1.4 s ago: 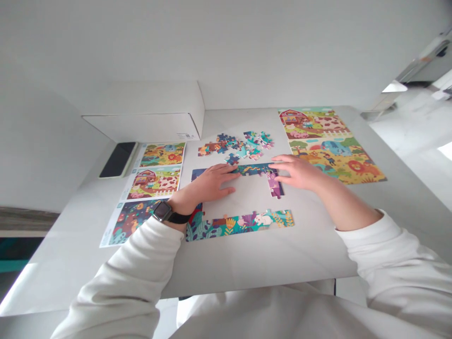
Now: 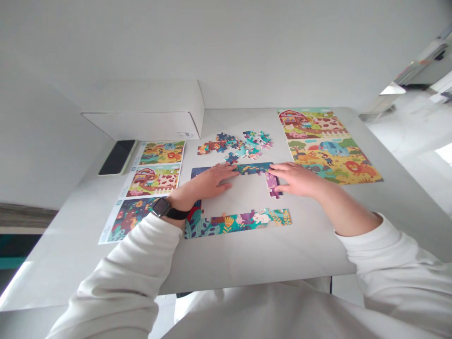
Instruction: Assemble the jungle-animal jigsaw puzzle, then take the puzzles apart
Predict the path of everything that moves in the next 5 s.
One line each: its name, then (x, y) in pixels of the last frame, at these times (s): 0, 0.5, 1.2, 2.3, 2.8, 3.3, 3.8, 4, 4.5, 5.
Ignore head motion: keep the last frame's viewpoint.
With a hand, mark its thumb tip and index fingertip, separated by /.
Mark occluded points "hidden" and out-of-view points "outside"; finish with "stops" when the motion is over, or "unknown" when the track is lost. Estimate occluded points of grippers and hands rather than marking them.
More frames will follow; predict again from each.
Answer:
purple and teal edge puzzle piece: (249, 134) (249, 134) (249, 134) (249, 134) (249, 134) (249, 134) (247, 134) (247, 133) (276, 131) (287, 193)
left hand: (231, 184)/(240, 174) (200, 202)/(195, 172) (210, 217)/(206, 184) (215, 202)/(212, 175) (223, 185)/(210, 194) (217, 185)/(204, 195) (215, 183)/(204, 194) (216, 183)/(204, 195) (220, 186)/(213, 195) (267, 207)/(268, 201)
right hand: (274, 188)/(266, 173) (279, 193)/(271, 176) (279, 191)/(271, 176) (276, 188)/(269, 174) (283, 174)/(277, 163) (278, 150)/(275, 146) (247, 138)/(244, 131) (242, 139)/(243, 131) (276, 128)/(279, 128) (285, 186)/(285, 182)

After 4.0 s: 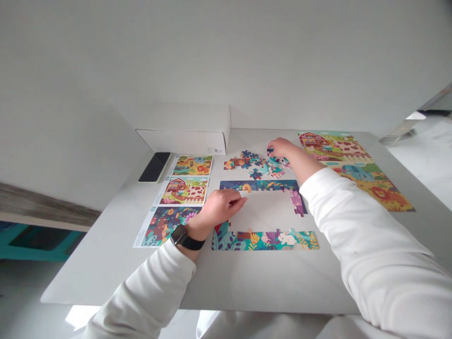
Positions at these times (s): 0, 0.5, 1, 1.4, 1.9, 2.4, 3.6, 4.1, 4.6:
purple and teal edge puzzle piece: (270, 152) (305, 154) (313, 212) (308, 219) (305, 219) (306, 219) stops
left hand: (244, 198)/(232, 208) (248, 201)/(240, 209) (293, 227)/(294, 220) (295, 238)/(295, 223) (299, 245)/(303, 227) (300, 245)/(305, 230) (303, 246)/(307, 233) stops
right hand: (264, 156)/(265, 149) (302, 151)/(304, 150) (311, 206)/(309, 202) (306, 218)/(307, 212) (305, 219)/(305, 215) (309, 210)/(301, 207) (292, 194)/(287, 184) (290, 192)/(285, 182) (289, 189)/(284, 180)

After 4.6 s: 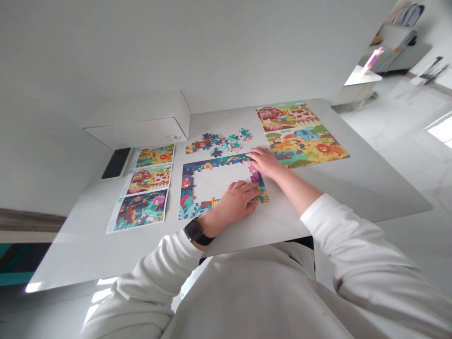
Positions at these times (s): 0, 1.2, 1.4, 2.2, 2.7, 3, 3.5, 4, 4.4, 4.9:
left hand: (256, 203)/(261, 195) (257, 204)/(264, 191) (251, 200)/(257, 183) (212, 184)/(208, 168) (213, 184)/(210, 169) (197, 167)/(197, 158) (187, 161)/(188, 178) (188, 166)/(196, 171) (202, 171)/(203, 181) (203, 174)/(207, 175)
right hand: (249, 162)/(244, 155) (250, 163)/(246, 156) (250, 167)/(247, 157) (241, 182)/(244, 163) (240, 180)/(243, 164) (248, 165)/(246, 154) (257, 160)/(252, 156) (259, 153)/(260, 164) (259, 157)/(257, 153) (256, 138)/(253, 137)

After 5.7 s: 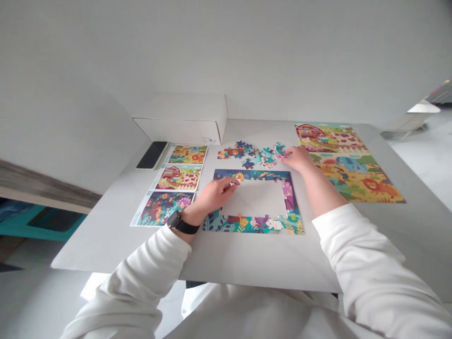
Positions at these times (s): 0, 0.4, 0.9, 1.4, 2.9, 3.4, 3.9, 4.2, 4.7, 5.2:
pink flower puzzle piece: (282, 154) (284, 154) (286, 159) hidden (279, 185) (280, 185) (278, 183) (278, 183) (281, 186) (281, 186)
left hand: (235, 186)/(238, 186) (235, 186)/(238, 185) (235, 187)/(239, 186) (235, 187)/(239, 184) (272, 191)/(274, 181) (271, 190)/(272, 181) (271, 188)/(269, 180) (270, 188)/(271, 180) (271, 189)/(273, 184) (273, 189)/(273, 185)
right hand: (281, 159)/(285, 155) (282, 161)/(285, 156) (288, 168)/(287, 158) unknown

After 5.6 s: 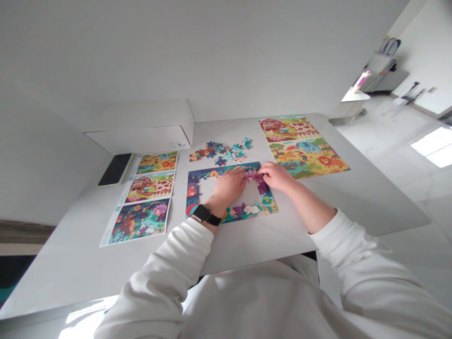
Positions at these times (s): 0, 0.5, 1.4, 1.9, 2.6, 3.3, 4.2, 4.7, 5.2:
teal and pink puzzle piece: (239, 154) (239, 154) (239, 154) (239, 154) (239, 154) (242, 156) (255, 157) (262, 167) (248, 179)
left hand: (245, 180)/(247, 178) (243, 180)/(247, 179) (236, 186)/(233, 172) (235, 180)/(231, 166) (218, 183)/(213, 193) (218, 184)/(215, 194) (219, 186)/(215, 195) (230, 185)/(225, 196) (244, 188)/(242, 188)
right hand: (265, 175)/(254, 177) (263, 176)/(253, 177) (261, 177)/(253, 176) (260, 176)/(253, 177) (257, 162)/(253, 158) (243, 162)/(246, 156) (253, 157)/(259, 155) (262, 173)/(262, 160) (250, 181)/(254, 175)

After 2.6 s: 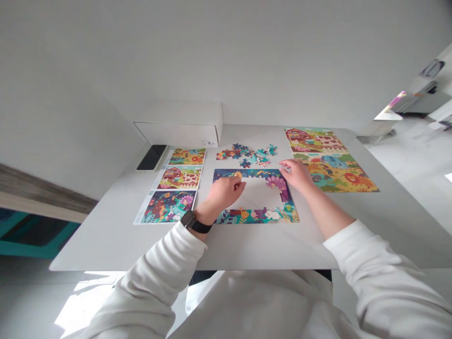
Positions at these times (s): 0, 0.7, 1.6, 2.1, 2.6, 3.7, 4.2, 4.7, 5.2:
teal and pink puzzle piece: (263, 160) (265, 160) (283, 163) (287, 174) (275, 183) (270, 192) (272, 190) stops
left hand: (243, 183)/(237, 192) (243, 184)/(239, 193) (244, 186)/(239, 194) (256, 187)/(249, 196) (269, 192)/(266, 191) (263, 185)/(263, 189) (267, 195)/(266, 181) (267, 197)/(270, 190) (268, 196)/(271, 192)
right hand: (281, 169)/(278, 165) (265, 167)/(269, 161) (281, 163)/(285, 162) (287, 180)/(288, 168) (276, 186)/(279, 180) (276, 197)/(273, 187) (278, 194)/(277, 183) (289, 185)/(284, 178) (289, 188)/(283, 186)

